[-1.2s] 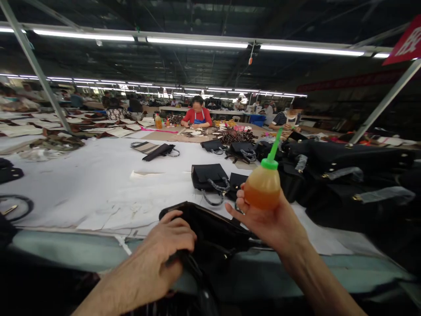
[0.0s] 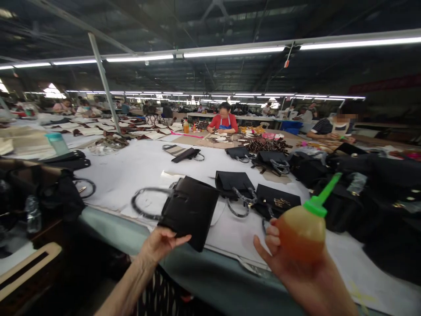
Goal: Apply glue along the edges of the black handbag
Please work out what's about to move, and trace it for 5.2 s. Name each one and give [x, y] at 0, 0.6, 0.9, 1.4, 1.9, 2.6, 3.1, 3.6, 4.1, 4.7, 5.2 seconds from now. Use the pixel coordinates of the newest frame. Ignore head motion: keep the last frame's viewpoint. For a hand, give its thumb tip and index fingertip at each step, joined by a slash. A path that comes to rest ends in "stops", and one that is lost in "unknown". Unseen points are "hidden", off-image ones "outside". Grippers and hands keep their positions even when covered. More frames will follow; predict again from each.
black handbag: [189, 211] [175, 225] [188, 214] [182, 216] [174, 223] [174, 231] [175, 229] [151, 230] [162, 231] [170, 228] [165, 220]
glue bottle with green nozzle: [301, 233] [253, 202] [233, 201] [224, 183] [220, 188] [230, 190] [224, 188] [210, 186] [212, 186] [206, 194] [218, 197]
left hand: [172, 238]/[167, 233] [165, 231]/[166, 230] [175, 238]/[177, 230] [180, 251]/[179, 242] [186, 202]/[180, 190] [207, 222]/[190, 226] [159, 223]/[162, 226] [138, 218]/[157, 195] [155, 210]/[148, 216] [169, 206]/[161, 202] [159, 192]/[163, 188]
right hand: [298, 227]/[280, 220] [256, 193]/[239, 192] [236, 192]/[225, 193] [235, 172]/[216, 177] [232, 176]/[211, 185] [241, 179]/[223, 184] [233, 177]/[221, 179] [216, 175]/[207, 177] [219, 174]/[209, 177] [214, 179]/[200, 183] [228, 181]/[210, 189]

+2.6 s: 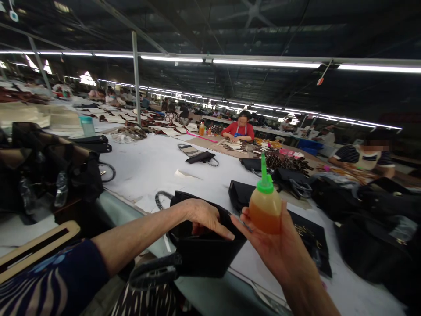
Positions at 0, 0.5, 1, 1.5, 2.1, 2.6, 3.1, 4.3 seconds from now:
black handbag: [205, 242] [208, 241] [194, 238] [194, 239] [197, 236] [199, 228] [149, 291] outside
glue bottle with green nozzle: [265, 209] [259, 206] [244, 201] [246, 200] [240, 209] [255, 215] [256, 251] [250, 253]
left hand: [235, 239]/[213, 237] [180, 226]/[182, 230] [169, 219]/[187, 199] [177, 212]/[167, 215] [186, 208]/[177, 202] [182, 193]/[184, 189] [168, 223]/[173, 224] [163, 256]/[165, 262]
right hand: [280, 200]/[257, 201] [274, 196]/[254, 195] [255, 191]/[239, 190] [258, 190]/[241, 189] [253, 194]/[233, 195] [270, 201]/[246, 204] [263, 244]/[251, 239] [247, 252]/[254, 231]

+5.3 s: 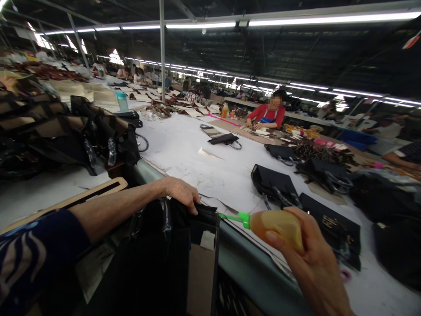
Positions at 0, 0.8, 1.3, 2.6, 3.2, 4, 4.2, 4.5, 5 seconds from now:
black handbag: [168, 263] [172, 262] [171, 263] [172, 260] [173, 252] [201, 182] [214, 175] [218, 184] [213, 194]
glue bottle with green nozzle: [276, 229] [274, 227] [268, 231] [263, 253] [259, 267] [278, 231] [283, 220] [280, 218] hidden
left hand: [195, 216]/[196, 220] [196, 209]/[195, 211] [196, 208]/[196, 209] [195, 206]/[194, 208] [195, 203]/[193, 205] [215, 162]/[215, 160] [227, 160]/[225, 156] [232, 175]/[231, 170] [227, 180]/[224, 179]
right hand: [272, 229]/[282, 213] [271, 225]/[279, 212] [265, 229]/[272, 214] [259, 251]/[265, 234] [254, 266]/[259, 246] [280, 223]/[272, 220] [284, 212]/[276, 211] [280, 211]/[275, 212] unknown

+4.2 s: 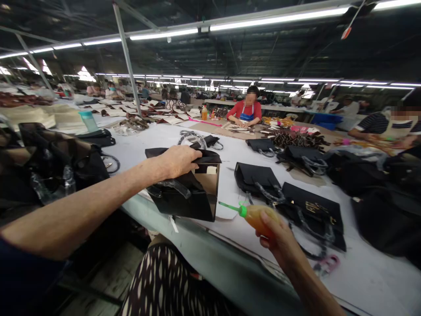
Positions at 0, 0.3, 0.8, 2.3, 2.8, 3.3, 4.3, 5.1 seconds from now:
black handbag: [185, 187] [190, 196] [188, 208] [181, 232] [179, 239] [179, 241] [178, 243] [178, 247]
glue bottle with green nozzle: [263, 220] [261, 218] hidden hidden hidden [247, 221] [248, 226] [247, 242]
left hand: [196, 167]/[196, 163] [205, 182]/[204, 177] [202, 189]/[200, 188] [195, 210]/[195, 208] [192, 217]/[194, 214] [190, 222]/[193, 218] [190, 224]/[192, 219] [189, 228]/[191, 223]

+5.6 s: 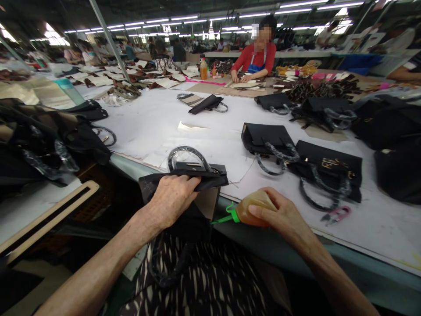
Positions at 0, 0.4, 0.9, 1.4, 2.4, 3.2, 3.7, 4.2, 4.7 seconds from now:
black handbag: [183, 207] [182, 205] [181, 202] [181, 202] [183, 196] [179, 184] [174, 176] [185, 116] [221, 167]
glue bottle with green nozzle: [256, 209] [257, 217] [264, 226] [265, 230] [265, 238] [292, 186] [346, 171] [360, 228] [391, 223]
left hand: [195, 191]/[196, 185] [196, 189]/[196, 184] [196, 186]/[195, 179] [195, 185]/[194, 178] [200, 174]/[196, 172] [194, 158]/[193, 161] [182, 153]/[184, 153] [203, 112]/[207, 112] [232, 199]/[229, 202]
right hand: [251, 206]/[256, 204] [253, 213]/[256, 209] [259, 218]/[261, 218] [261, 220]/[259, 219] [261, 225]/[256, 227] [293, 176]/[272, 181] [337, 179]/[321, 167] [353, 224]/[332, 214] [373, 199]/[350, 192]

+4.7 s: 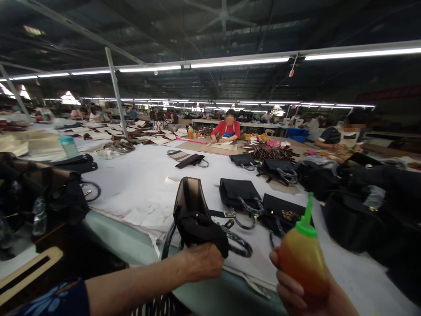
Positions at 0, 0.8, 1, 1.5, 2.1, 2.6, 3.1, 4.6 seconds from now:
black handbag: [199, 221] [195, 228] [195, 226] [199, 229] [194, 230] [198, 232] [204, 227] [202, 221]
glue bottle with green nozzle: [303, 262] [218, 175] [216, 175] [236, 172] [240, 188] [238, 189] [243, 184] [250, 190]
left hand: [209, 259]/[206, 262] [218, 302]/[210, 308] [220, 224]/[209, 214] [192, 222]/[196, 230] [180, 225]/[188, 212] [188, 223]/[186, 214] [174, 213]/[181, 210] [186, 193]/[184, 195]
right hand: [292, 243]/[278, 238] [225, 170]/[212, 175] [224, 173]/[211, 177] [241, 168]/[227, 172] [241, 183]/[229, 184] [240, 182]/[230, 184] [248, 178]/[235, 181] [251, 186]/[242, 185]

